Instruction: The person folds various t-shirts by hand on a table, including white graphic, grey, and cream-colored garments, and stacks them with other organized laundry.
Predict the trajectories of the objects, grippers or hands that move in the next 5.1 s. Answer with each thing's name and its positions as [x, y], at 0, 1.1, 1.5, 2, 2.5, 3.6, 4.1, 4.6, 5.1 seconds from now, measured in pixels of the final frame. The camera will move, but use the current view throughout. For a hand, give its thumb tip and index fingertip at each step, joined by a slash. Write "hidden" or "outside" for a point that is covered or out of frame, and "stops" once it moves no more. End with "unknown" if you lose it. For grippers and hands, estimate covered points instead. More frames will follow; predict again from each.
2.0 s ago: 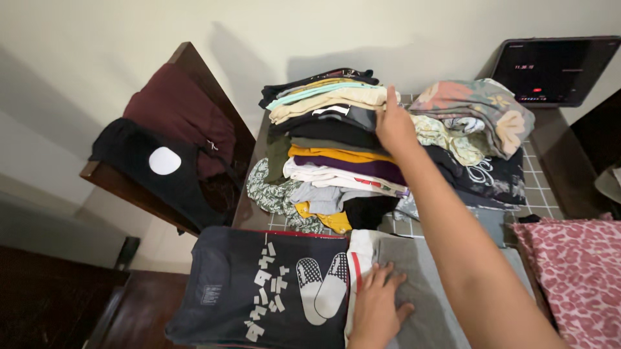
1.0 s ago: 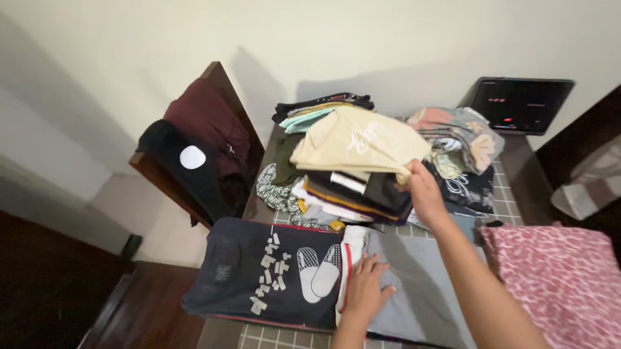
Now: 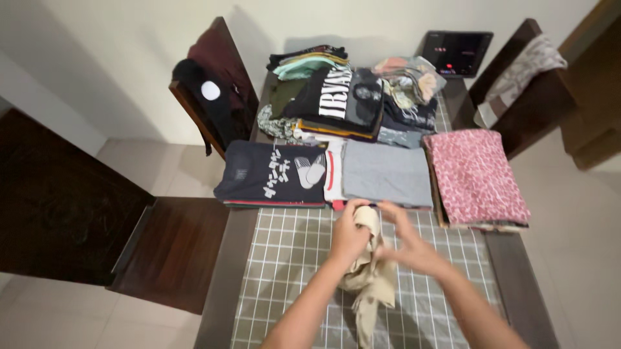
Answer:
cream t-shirt with white lettering: [372, 267] [443, 283] [335, 244] [333, 257] [344, 276] [376, 236] [365, 246] [363, 255] [364, 254]
left hand: [368, 221]/[367, 202] [349, 311]/[369, 300] [277, 285]/[271, 271] [311, 306]/[306, 273] [270, 298]/[264, 294] [229, 267]/[197, 233] [254, 333]/[266, 314] [242, 347]/[252, 330] [236, 333]/[241, 314]
right hand: [376, 245]/[378, 203] [554, 224]/[550, 221] [360, 243]/[362, 204] [354, 303]/[347, 284] [434, 300]/[434, 287] outside outside/[474, 336] outside outside/[514, 348]

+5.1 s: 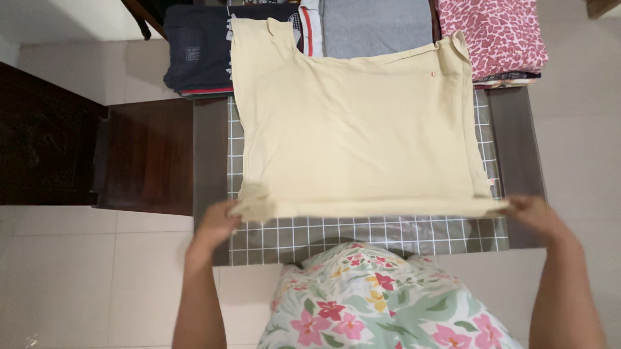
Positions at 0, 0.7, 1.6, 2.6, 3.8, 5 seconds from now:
cream t-shirt with white lettering: [361, 131] [356, 130] [358, 132] [360, 138] [358, 130] [349, 138]
left hand: [235, 222]/[237, 204] [240, 196]/[234, 195] [232, 213]/[224, 207] [316, 217]/[324, 211] [358, 214]/[364, 204] [278, 207]/[264, 194]
right hand: [500, 211]/[502, 203] [479, 194]/[483, 192] [484, 198]/[489, 197] [422, 214]/[416, 208] [478, 191]/[497, 191] [392, 200]/[390, 181]

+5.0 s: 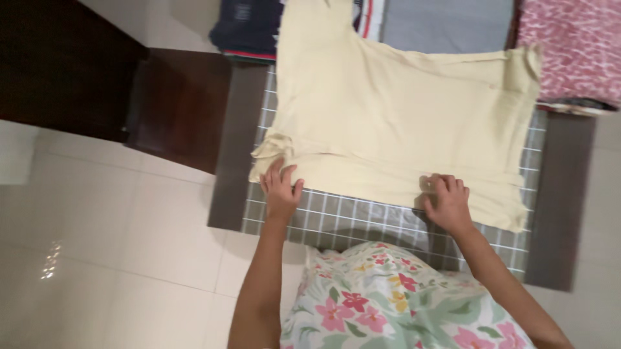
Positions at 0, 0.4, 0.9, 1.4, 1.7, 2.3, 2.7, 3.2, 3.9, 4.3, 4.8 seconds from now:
cream t-shirt with white lettering: [396, 126] [408, 125] [400, 119] [399, 122] [400, 120] [410, 119] [397, 121] [392, 119] [393, 115] [389, 144] [390, 151]
left hand: [306, 183]/[295, 166] [277, 161]/[275, 152] [294, 158]/[292, 135] [264, 140]/[270, 134] [273, 165]/[276, 165] [297, 84]/[282, 68] [286, 68]/[277, 68] [301, 34]/[282, 8] [277, 48]/[280, 34] [268, 123]/[270, 111] [268, 138]/[266, 121]
right hand: [426, 199]/[429, 180] [354, 179]/[350, 168] [312, 156]/[306, 147] [341, 151]/[342, 146] [350, 160]/[343, 154] [401, 165]/[394, 156] [441, 158]/[434, 147] [483, 65]/[493, 33] [515, 95]/[516, 85] [507, 156]/[510, 144] [525, 164]/[523, 158]

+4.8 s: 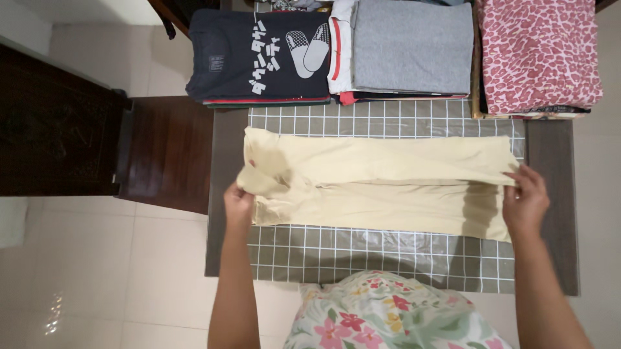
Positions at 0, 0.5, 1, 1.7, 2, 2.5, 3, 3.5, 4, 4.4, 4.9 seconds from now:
cream t-shirt with white lettering: [378, 182] [379, 185] [377, 186] [378, 188] [381, 189] [379, 182] [378, 182] [377, 187] [362, 184] stops
left hand: [257, 184]/[253, 166] [259, 189]/[259, 179] [259, 197]/[260, 189] [260, 207]/[260, 194] [253, 179]/[245, 167] [248, 139]/[246, 139] [259, 147]/[253, 141] [326, 174]/[318, 149] [404, 190]/[408, 166] [414, 197]/[417, 168] [431, 202]/[435, 190]
right hand: [511, 181]/[508, 175] [506, 190]/[502, 179] [499, 200]/[492, 191] [503, 196]/[497, 187] [484, 196]/[479, 182] [402, 182]/[398, 161] [403, 182]/[400, 161] [410, 182]/[409, 162] [486, 156]/[484, 138] [484, 175]/[487, 164] [487, 203]/[487, 191]

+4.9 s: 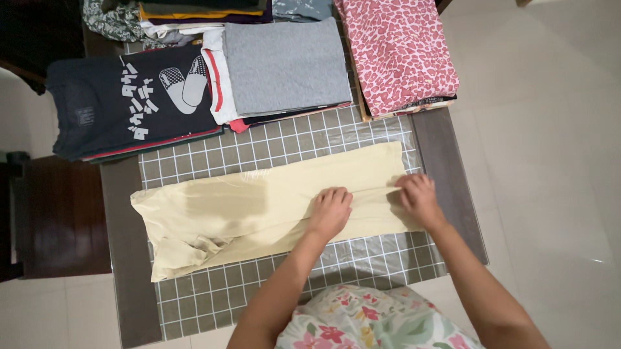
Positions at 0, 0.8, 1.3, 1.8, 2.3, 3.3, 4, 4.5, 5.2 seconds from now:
cream t-shirt with white lettering: [279, 210] [283, 211] [288, 209] [274, 218] [275, 224] [282, 219] [288, 210] [283, 215] [229, 224]
left hand: [349, 211]/[348, 199] [348, 200]/[346, 176] [281, 236]/[279, 220] [195, 270]/[177, 251] [182, 262]/[182, 249] [207, 239]/[194, 216] [235, 258]/[231, 229] [198, 240]/[190, 226] [188, 233]/[185, 220]
right hand: [397, 198]/[394, 188] [381, 186]/[378, 163] [345, 189]/[347, 165] [228, 258]/[205, 251] [208, 260]/[197, 252] [280, 203]/[278, 190] [386, 191]/[413, 183] [374, 182]/[378, 175] [229, 241]/[235, 209]

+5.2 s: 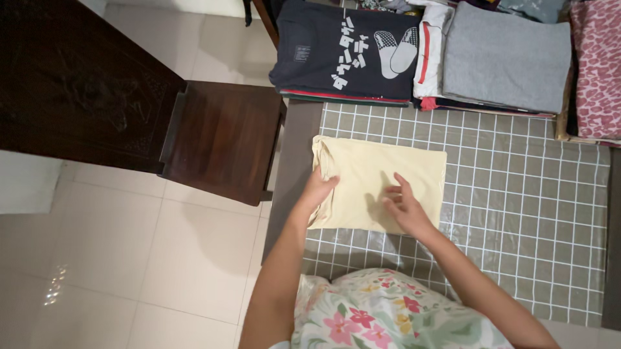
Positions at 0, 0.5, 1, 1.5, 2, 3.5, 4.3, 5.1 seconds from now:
cream t-shirt with white lettering: [376, 186] [378, 189] [376, 190] [383, 178] [412, 163] [493, 187] [454, 89] [348, 32]
left hand: [340, 177]/[334, 165] [367, 197]/[365, 166] [346, 153]/[343, 127] [343, 145]/[343, 133] [336, 195]/[352, 189] [445, 177]/[433, 174] [385, 77]/[386, 70] [298, 36]/[282, 17]
right hand: [384, 200]/[396, 174] [417, 190]/[429, 167] [425, 170]/[436, 149] [452, 164]/[460, 162] [480, 227]/[471, 218] [561, 181]/[545, 165] [528, 90]/[517, 69] [406, 70]/[420, 57]

